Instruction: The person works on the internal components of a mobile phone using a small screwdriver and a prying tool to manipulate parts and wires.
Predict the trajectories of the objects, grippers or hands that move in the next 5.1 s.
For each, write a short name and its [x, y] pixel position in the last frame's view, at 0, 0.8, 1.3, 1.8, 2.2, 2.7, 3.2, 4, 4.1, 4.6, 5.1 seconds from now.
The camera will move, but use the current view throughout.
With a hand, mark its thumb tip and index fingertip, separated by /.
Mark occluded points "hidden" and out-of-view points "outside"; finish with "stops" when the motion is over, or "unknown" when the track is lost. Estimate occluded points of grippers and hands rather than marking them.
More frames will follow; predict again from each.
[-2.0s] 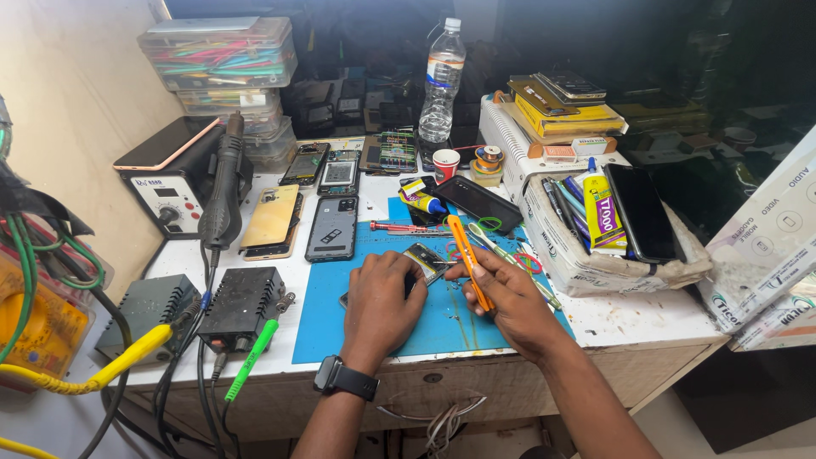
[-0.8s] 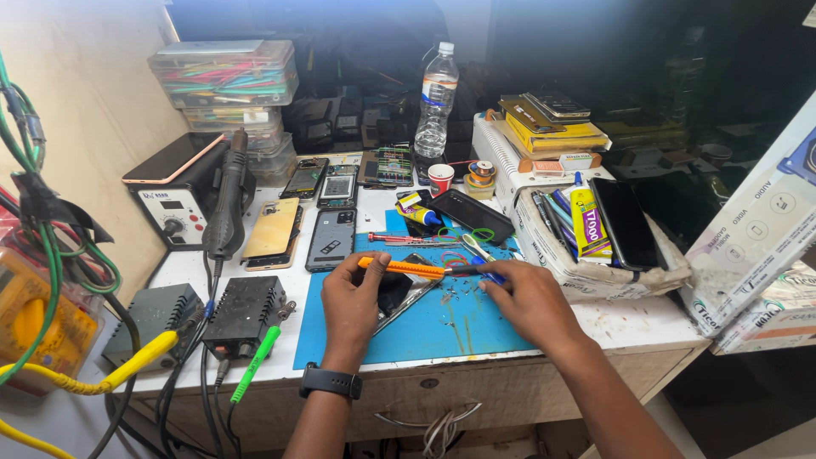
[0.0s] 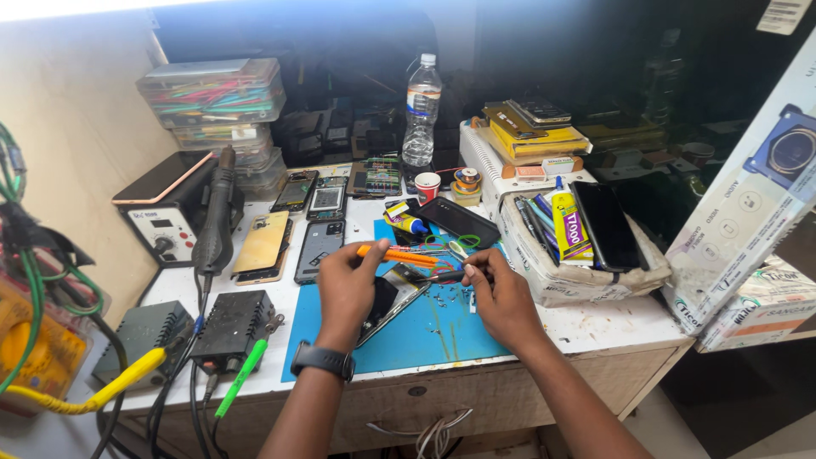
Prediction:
orange utility knife: [398, 255] [474, 257] stops
left hand: [384, 244]/[381, 250] [419, 306]/[405, 283] [409, 305]/[404, 300] [410, 291]/[406, 293] [411, 292]/[405, 295] [414, 289]/[403, 286] stops
right hand: [471, 270]/[470, 271] [470, 273]/[468, 268] [462, 287]/[460, 271] [460, 286]/[459, 274] [461, 280]/[461, 273] [437, 274]/[437, 271] [431, 284]/[430, 273] [437, 277]/[431, 269] [434, 275]/[432, 270] [424, 286]/[426, 282] [424, 286]/[425, 282]

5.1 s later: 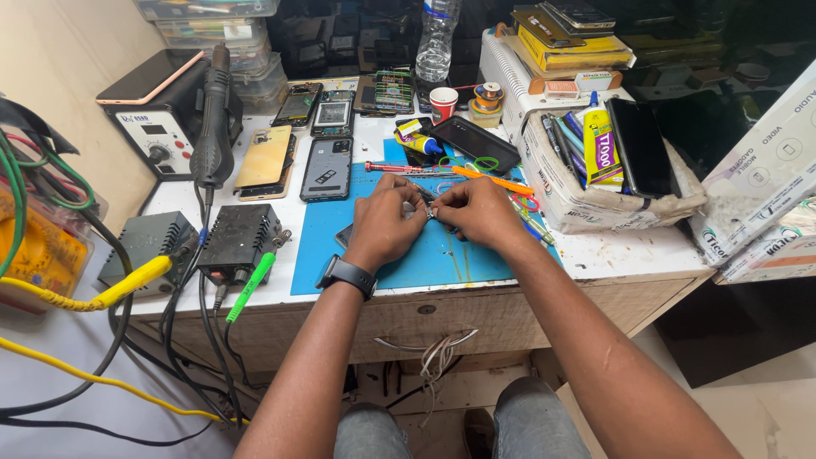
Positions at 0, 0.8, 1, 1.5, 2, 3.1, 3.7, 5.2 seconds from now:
left hand: [424, 213]/[418, 212] [427, 215]/[426, 210] [426, 214]/[426, 212] [426, 214]/[424, 214] [426, 214]/[426, 215] [416, 215]/[421, 216] [408, 197]/[410, 199] [356, 152]/[383, 203]
right hand: [436, 212]/[437, 209] [434, 214]/[437, 210] [435, 216]/[435, 212] [437, 217]/[439, 208] [436, 217]/[441, 211] [429, 219]/[433, 213] [427, 223]/[429, 219] [413, 236]/[414, 231]

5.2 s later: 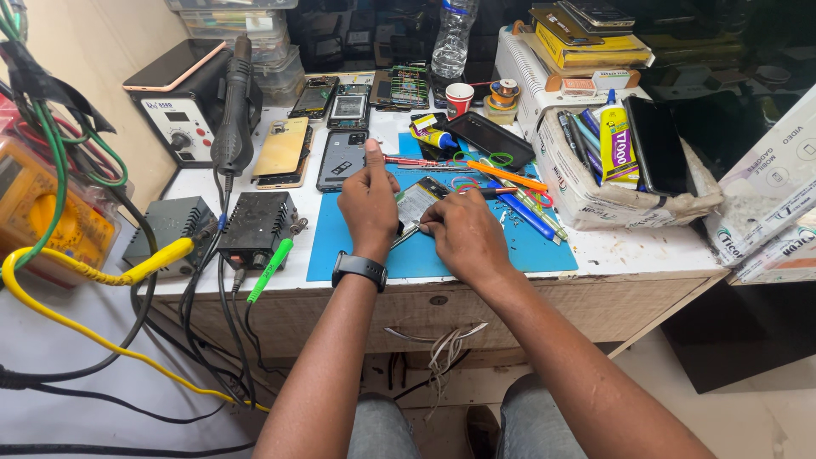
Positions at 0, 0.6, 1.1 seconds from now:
left hand: [373, 142]/[396, 195] [341, 142]/[385, 192] [341, 144]/[386, 190]

